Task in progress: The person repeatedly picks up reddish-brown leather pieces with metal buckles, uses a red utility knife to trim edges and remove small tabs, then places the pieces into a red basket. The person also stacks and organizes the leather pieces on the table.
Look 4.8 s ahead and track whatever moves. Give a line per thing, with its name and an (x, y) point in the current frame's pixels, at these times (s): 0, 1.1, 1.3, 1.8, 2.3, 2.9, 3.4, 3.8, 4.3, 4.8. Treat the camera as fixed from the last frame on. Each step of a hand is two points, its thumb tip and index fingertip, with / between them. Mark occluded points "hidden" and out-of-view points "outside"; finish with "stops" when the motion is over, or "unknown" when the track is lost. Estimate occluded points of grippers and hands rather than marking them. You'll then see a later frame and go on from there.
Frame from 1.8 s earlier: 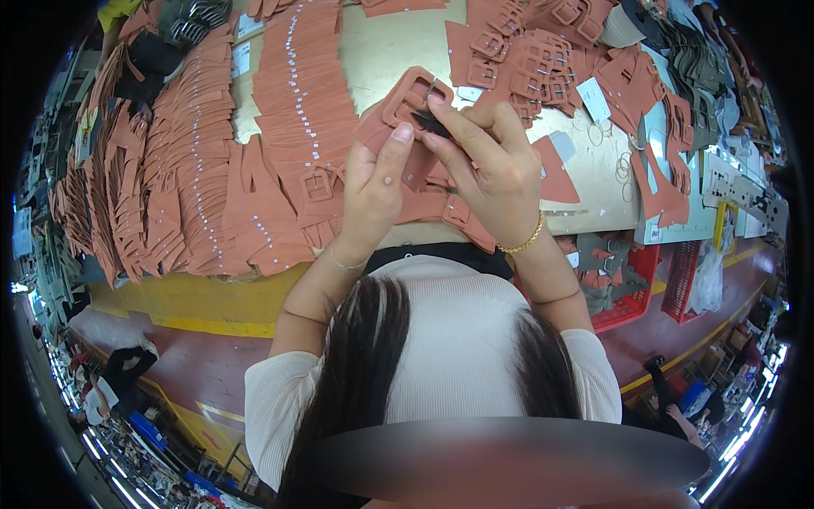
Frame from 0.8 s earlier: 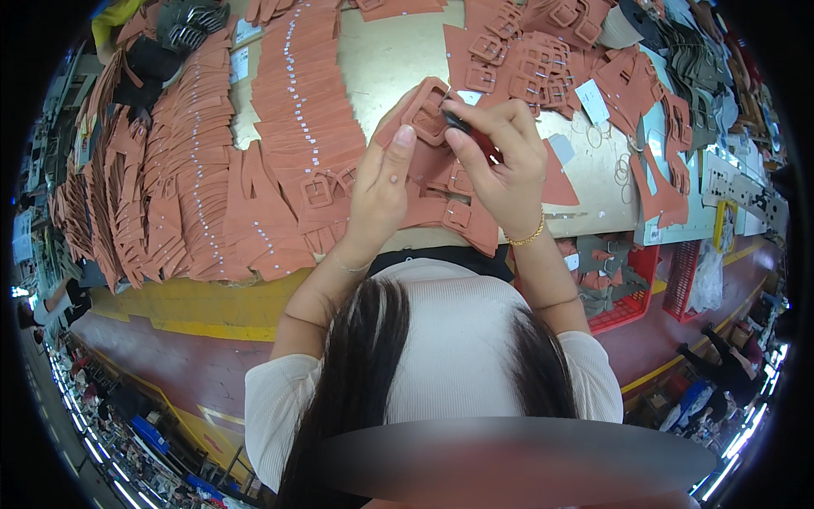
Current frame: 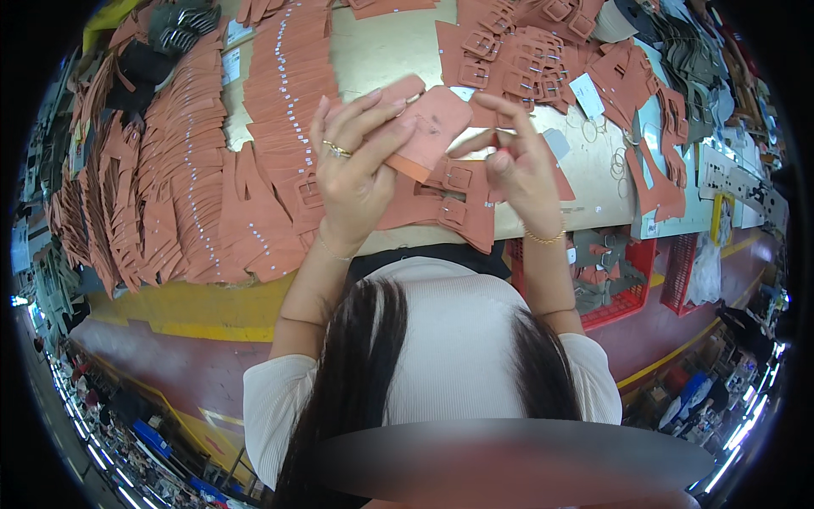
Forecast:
reddish-brown leather piece with buckles: (413, 127) (385, 127) (384, 125) (384, 127) (390, 126) (398, 135) (408, 143) (416, 146) (423, 147) (419, 140)
red thread snips: hidden (523, 143) (533, 141) (532, 143) (507, 145) (503, 122) (465, 138) (474, 137) (478, 125) (474, 134)
left hand: (386, 143)/(407, 124) (366, 124)/(390, 91) (364, 124)/(389, 91) (360, 125)/(385, 90) (377, 130)/(390, 91) (372, 125)/(404, 98) (366, 131)/(405, 109) (379, 136)/(424, 111) (380, 133)/(425, 112) (378, 131)/(431, 106)
right hand: (473, 146)/(475, 104) (516, 110)/(486, 94) (530, 110)/(497, 95) (524, 115)/(495, 99) (456, 142)/(483, 97) (468, 118)/(487, 76) (433, 142)/(463, 108) (440, 139)/(465, 113) (460, 139)/(479, 114) (441, 139)/(468, 111)

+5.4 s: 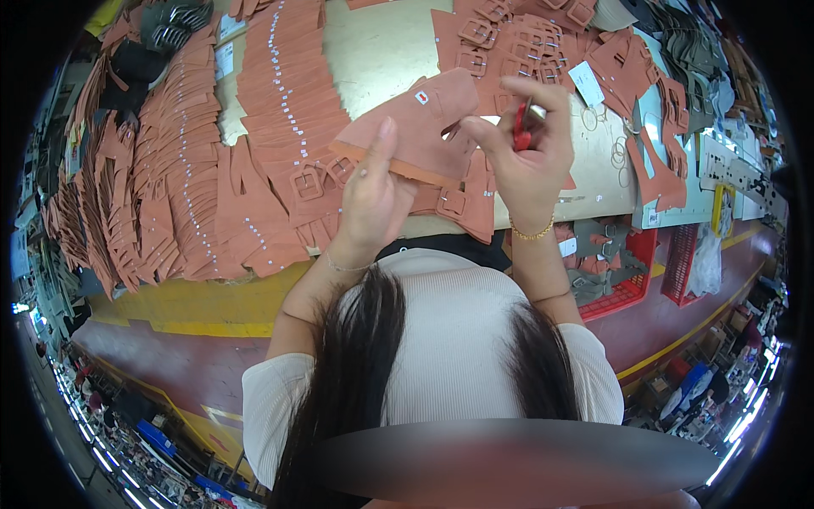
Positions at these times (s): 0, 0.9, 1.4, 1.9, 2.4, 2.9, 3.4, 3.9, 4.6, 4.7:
reddish-brown leather piece with buckles: (417, 131) (420, 156) (414, 137) (390, 73) (390, 71) (395, 73) (395, 72) (393, 68) (374, 79) (368, 89)
red thread snips: (523, 127) (481, 130) (603, 175) (582, 131) (414, 84) (413, 89) (418, 90) (449, 101) hidden hidden
left hand: (381, 121)/(423, 97) (385, 113)/(435, 102) (397, 132)/(421, 105) (400, 76)/(398, 63) (392, 87)/(380, 80) (394, 88)/(379, 84) (394, 88)/(377, 82) (392, 68)/(380, 77) (392, 86)/(398, 81) (394, 96)/(395, 84)
right hand: (462, 122)/(500, 84) (444, 119)/(461, 111) (587, 163)/(591, 170) (573, 133)/(579, 123) (422, 87)/(418, 80) (425, 87)/(423, 85) (426, 89)/(425, 86) (441, 109)/(447, 89) (421, 95)/(445, 66) (420, 89)/(437, 68)

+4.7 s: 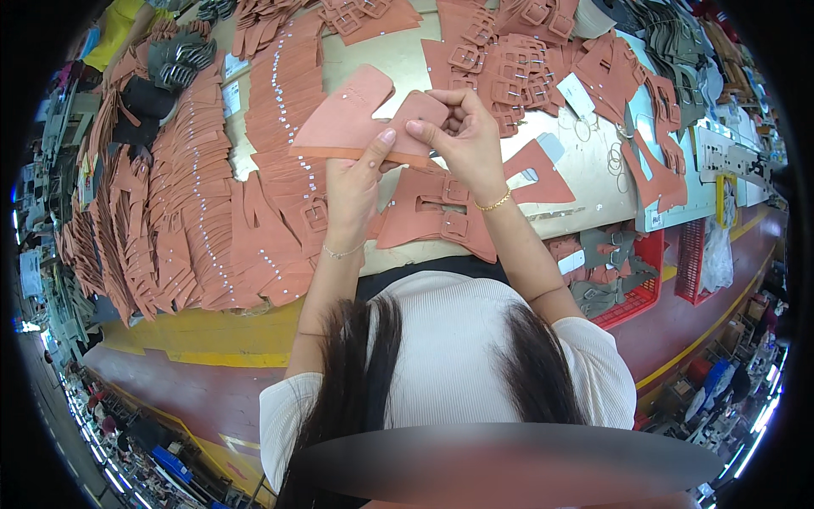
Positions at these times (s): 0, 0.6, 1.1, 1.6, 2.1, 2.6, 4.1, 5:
reddish-brown leather piece with buckles: (366, 125) (372, 140) (374, 138) (380, 186) (365, 180) (357, 177) (377, 182) (374, 185)
reddish-brown leather piece with straps: (538, 174) (538, 174) (538, 174) (531, 176) (572, 141) (531, 154) (504, 174) (504, 174)
left hand: (389, 130)/(390, 118) (396, 148)/(394, 131) (396, 148)/(397, 152) (377, 168)/(382, 183) (365, 172)/(369, 168) (354, 173)/(353, 160) (364, 169)/(378, 161) (362, 173)/(374, 163)
right hand: (413, 120)/(428, 99) (457, 109)/(443, 110) (534, 99)/(530, 87) (548, 187)/(562, 173) (584, 162)/(586, 152) (547, 174)/(546, 180) (573, 391)/(533, 395) (574, 390)/(532, 398)

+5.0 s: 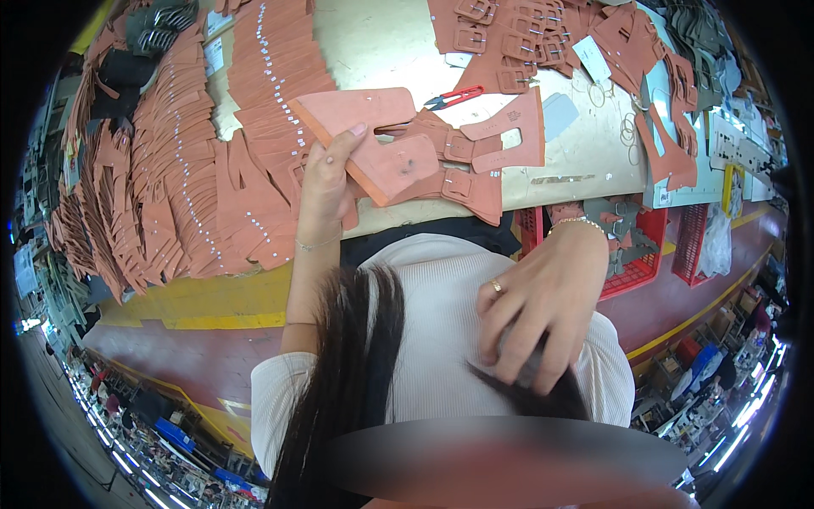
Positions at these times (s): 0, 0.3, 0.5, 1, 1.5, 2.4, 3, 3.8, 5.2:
reddish-brown leather piece with buckles: (369, 140) (368, 139) (371, 138) (364, 119) (375, 112) (368, 107) (337, 107) (333, 111) (401, 131)
red thread snips: (455, 98) (455, 98) (455, 98) (455, 98) (455, 98) (455, 98) (473, 66) (449, 114) (464, 131)
left hand: (355, 126)/(369, 116) (357, 126)/(368, 115) (367, 127)/(373, 115) (382, 138)/(372, 109) (399, 137)/(388, 104) (390, 127)/(376, 102) (370, 124)/(345, 93) (381, 135)/(356, 107) (388, 127)/(399, 114)
right hand: (583, 379)/(538, 385) (544, 363)/(521, 374) (555, 359)/(532, 368) (453, 161)/(461, 127) (426, 118)/(429, 96) (489, 75)/(486, 68) (460, 77)/(472, 62) (436, 133)/(445, 101) (472, 145)/(458, 107)

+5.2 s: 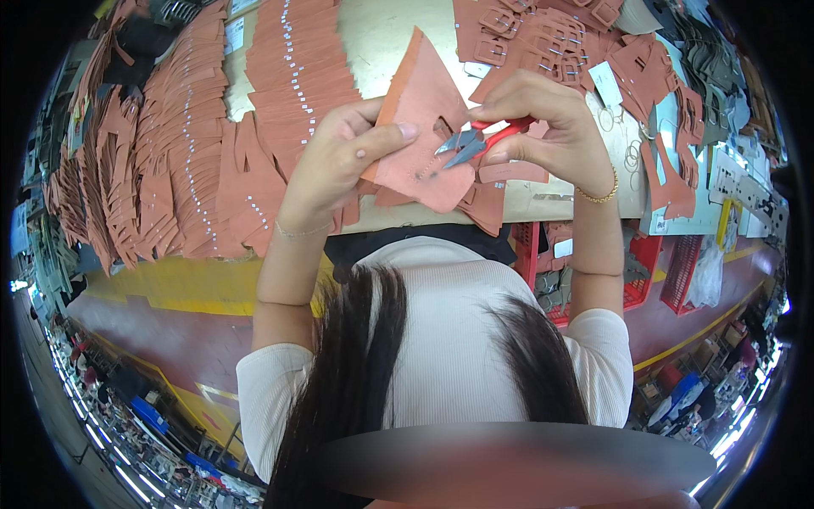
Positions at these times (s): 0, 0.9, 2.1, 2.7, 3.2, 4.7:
reddish-brown leather piece with buckles: (420, 131) (432, 157) (426, 155) (430, 142) (411, 110) (381, 118)
red thread snips: (483, 139) (471, 164) (489, 148) (486, 151) (516, 74) hidden
left hand: (408, 126)/(419, 115) (438, 145)/(421, 134) (429, 139)/(420, 122) (430, 131)/(411, 118) (410, 109)/(392, 79) (420, 132)/(408, 113)
right hand: (487, 153)/(479, 115) (477, 182)/(467, 141) (484, 170)/(480, 129) (480, 172)/(482, 133) (508, 92)/(511, 82) (435, 103)/(436, 88)

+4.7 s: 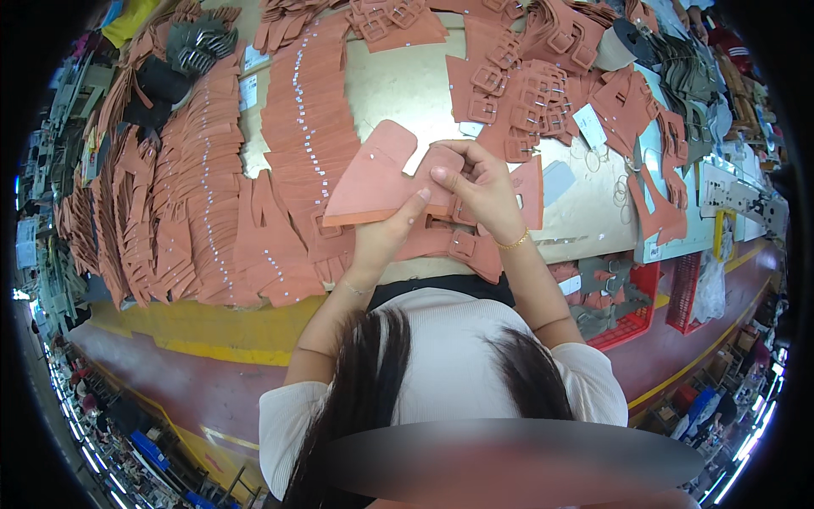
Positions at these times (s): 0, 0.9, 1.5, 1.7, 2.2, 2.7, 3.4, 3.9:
reddish-brown leather piece with buckles: (388, 182) (399, 183) (415, 188) (417, 188) (416, 197) (413, 194) (382, 186) (382, 188)
left hand: (423, 194)/(411, 177) (443, 192)/(432, 171) (451, 194)/(445, 178) (452, 195)/(445, 177) (444, 201)/(434, 182) (443, 205)/(432, 183) (420, 198)/(404, 175) (426, 200)/(411, 175)
right hand: (434, 168)/(435, 153) (443, 158)/(446, 147) (449, 152)/(453, 147) (451, 160)/(455, 163) (447, 172)/(453, 177) (454, 177)/(460, 177) (456, 157)/(456, 137) (463, 158)/(469, 129)

